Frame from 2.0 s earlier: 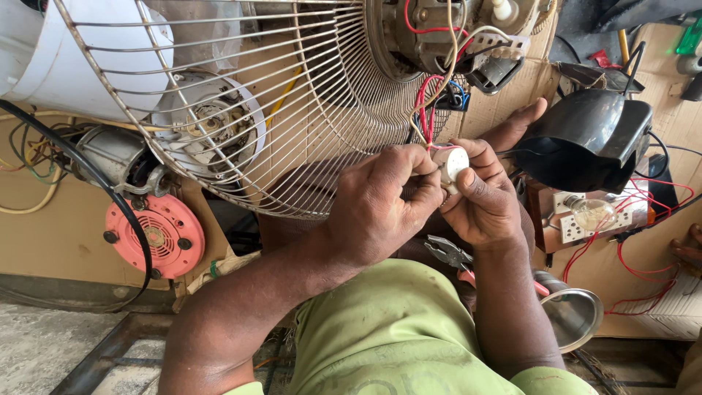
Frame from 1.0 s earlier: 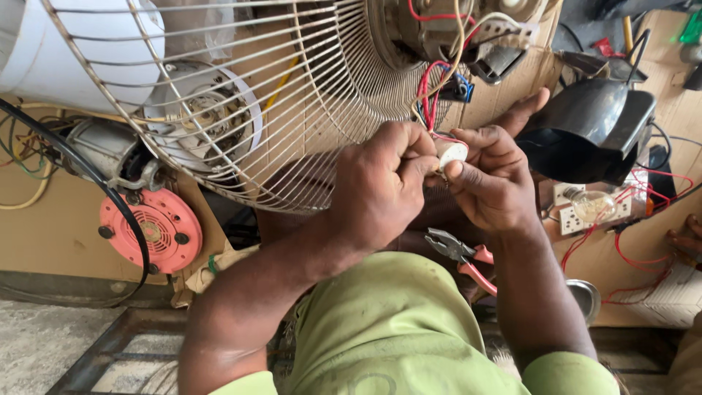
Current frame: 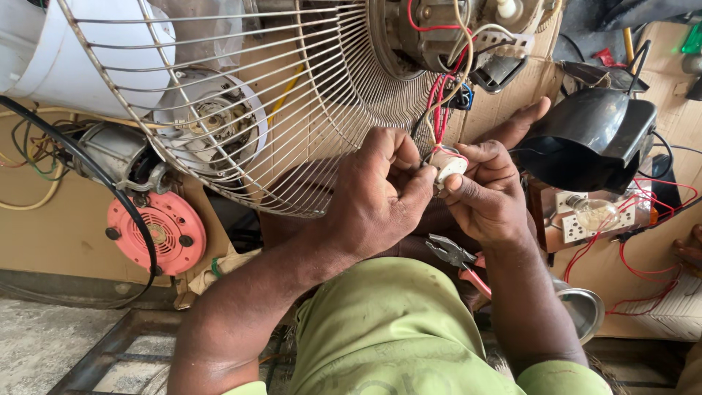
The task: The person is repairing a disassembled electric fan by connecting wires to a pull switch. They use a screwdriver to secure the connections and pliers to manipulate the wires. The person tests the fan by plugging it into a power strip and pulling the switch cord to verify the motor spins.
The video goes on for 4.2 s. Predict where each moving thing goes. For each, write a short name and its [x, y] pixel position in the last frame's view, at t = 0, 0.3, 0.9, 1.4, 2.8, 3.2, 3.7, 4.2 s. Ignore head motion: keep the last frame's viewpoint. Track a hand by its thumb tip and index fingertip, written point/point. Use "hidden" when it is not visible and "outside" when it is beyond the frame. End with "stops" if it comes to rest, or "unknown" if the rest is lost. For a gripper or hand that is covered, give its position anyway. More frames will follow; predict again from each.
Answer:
white pull-chain switch: [448, 166] [447, 164] [449, 161] [442, 160] [410, 178] [439, 190] [444, 193] [447, 183]
left hand: [432, 169]/[407, 157] [430, 167]/[407, 162] [432, 158]/[414, 155] [441, 169]/[415, 135] [431, 188]/[412, 140] [424, 189]/[426, 158] [432, 189]/[416, 175] [431, 178]/[416, 166]
right hand: [457, 179]/[465, 150] [455, 181]/[466, 152] [448, 173]/[461, 144] [436, 173]/[457, 153] [439, 177]/[428, 163] [454, 191]/[436, 168] [454, 197]/[439, 175] [453, 187]/[443, 164]

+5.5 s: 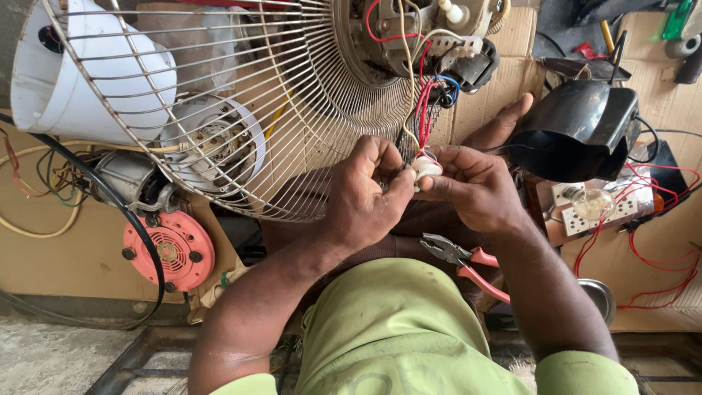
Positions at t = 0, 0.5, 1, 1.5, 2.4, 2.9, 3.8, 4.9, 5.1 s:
white pull-chain switch: [426, 169] [418, 158] [390, 148] [390, 148] [390, 148] [390, 148] [390, 148] [407, 136] [413, 134]
electric fan with wire guard: [340, 49] [340, 49] [340, 49] [340, 49] [340, 49] [340, 49] [340, 49] [350, 45] [369, 40]
black power plug with cord: [634, 224] hidden hidden hidden [639, 201] [631, 203] [613, 180] [641, 200] [641, 200]
left hand: [411, 170]/[394, 164] [407, 166]/[404, 166] [372, 189]/[361, 157] [248, 178]/[233, 154] [401, 213]/[393, 198] [405, 214]/[400, 198] [392, 222]/[384, 203] [396, 222]/[390, 204] [398, 223]/[392, 205]
right hand: [430, 181]/[420, 153] [412, 174]/[410, 145] [655, 214]/[659, 206] [594, 214]/[592, 212] [657, 200]/[665, 201] [643, 202]/[655, 204] [613, 182]/[616, 178] [412, 154]/[420, 145] [416, 151]/[422, 144]

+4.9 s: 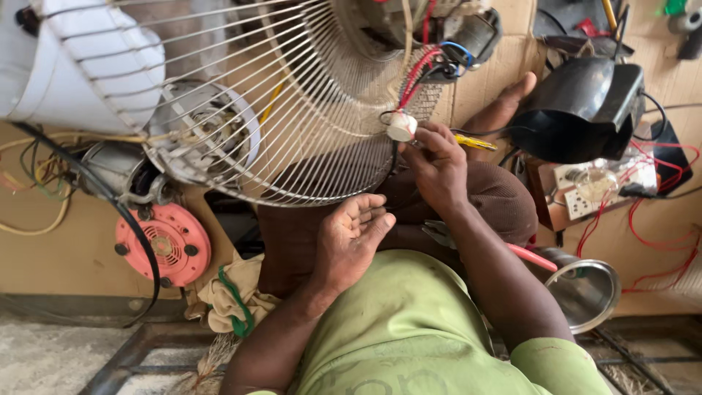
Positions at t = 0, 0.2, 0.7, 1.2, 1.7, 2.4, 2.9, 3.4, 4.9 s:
white pull-chain switch: [401, 127] [408, 125] [453, 160] [431, 180] [429, 182] [435, 180] [439, 171] [468, 168] [472, 177]
electric fan with wire guard: [340, 27] [357, 24] [371, 50] [364, 37] stops
left hand: [390, 219]/[383, 200] [392, 220]/[385, 201] [432, 204]/[410, 164] [454, 171]/[431, 133] [452, 163]/[429, 125] [466, 161]/[444, 123] [447, 165]/[439, 142] [459, 163]/[443, 124] [474, 168]/[438, 126]
right hand: [406, 146]/[414, 137] [410, 144]/[416, 136] [486, 198]/[483, 194] [471, 220]/[460, 217] [461, 221]/[453, 224] [465, 226]/[453, 226] [458, 232]/[444, 221] [454, 240]/[435, 226] [461, 250]/[443, 233]

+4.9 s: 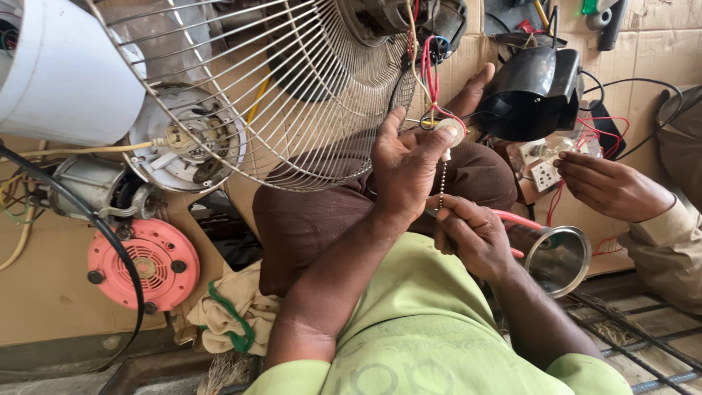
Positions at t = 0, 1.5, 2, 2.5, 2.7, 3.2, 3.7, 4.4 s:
white pull-chain switch: [450, 132] [450, 138] [436, 134] [420, 133] [420, 133] [409, 130] [404, 137] [432, 133]
black power plug with cord: [572, 160] [572, 160] [572, 160] [572, 160] [558, 162] [558, 155] [560, 154] [573, 158]
left hand: [447, 132]/[405, 107] [454, 138]/[416, 107] [440, 133]/[404, 104] [423, 132]/[395, 102] [425, 132]/[399, 102] [409, 126]/[389, 99] [407, 135]/[379, 108] [437, 132]/[394, 107]
right hand: [446, 215]/[426, 204] [447, 222]/[428, 215] [441, 213]/[422, 199] [581, 163]/[593, 163] [570, 158]/[573, 157] [574, 146]/[579, 148] [575, 153]/[579, 152] [428, 182]/[415, 171]

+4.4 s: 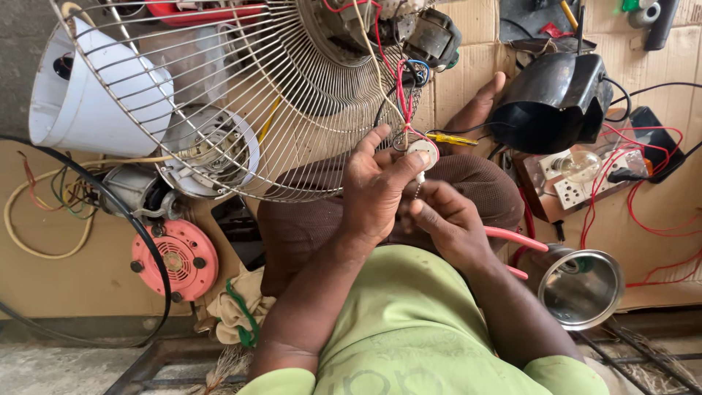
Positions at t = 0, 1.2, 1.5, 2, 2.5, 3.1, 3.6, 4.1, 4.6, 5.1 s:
white pull-chain switch: [422, 155] [424, 158] [424, 162] [434, 161] [430, 156] [419, 162] [403, 155] [401, 151] [396, 144] [393, 149]
left hand: [418, 157]/[390, 127] [418, 156]/[383, 127] [416, 157]/[382, 130] [429, 158]/[398, 129] [390, 148]/[371, 121] [392, 149]/[373, 117] [401, 159]/[384, 123] [397, 154]/[381, 115] [395, 146]/[383, 111] [392, 151]/[370, 116]
right hand: [417, 204]/[407, 191] [425, 220]/[413, 218] [421, 236]/[412, 235] [446, 218]/[432, 216] [446, 214]/[431, 213] [429, 221]/[417, 223] [428, 215]/[418, 201] [628, 167]/[642, 177] [627, 164]/[626, 169] [577, 130]/[631, 88]

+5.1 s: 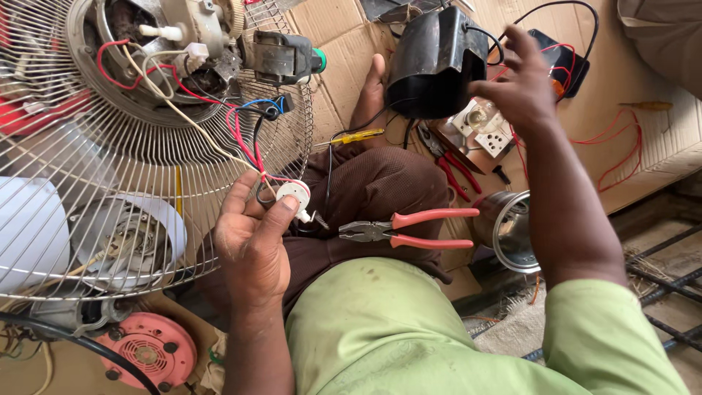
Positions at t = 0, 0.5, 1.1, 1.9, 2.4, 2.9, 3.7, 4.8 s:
white pull-chain switch: [293, 196] [299, 198] [297, 200] [309, 196] [311, 191] [311, 195] [329, 171] [402, 108]
electric fan with wire guard: [121, 71] [121, 71] [121, 71] [121, 71] [121, 71] [121, 71] [121, 71] [191, 113]
black plastic motor cover: [437, 64] [435, 45] [433, 63] stops
left hand: [288, 203]/[259, 170] [292, 206]/[262, 169] [290, 203]/[262, 169] [298, 201]/[275, 170] [299, 201]/[275, 173] [294, 202]/[261, 172] [268, 262]/[213, 217] [118, 121]/[97, 109]
right hand: [479, 91]/[510, 35] [502, 7]/[506, 1] [473, 115]/[487, 95] [339, 244]/[327, 228] [343, 233]/[332, 235] [347, 251]/[342, 253] [370, 217]/[360, 215] [463, 138]/[459, 150]

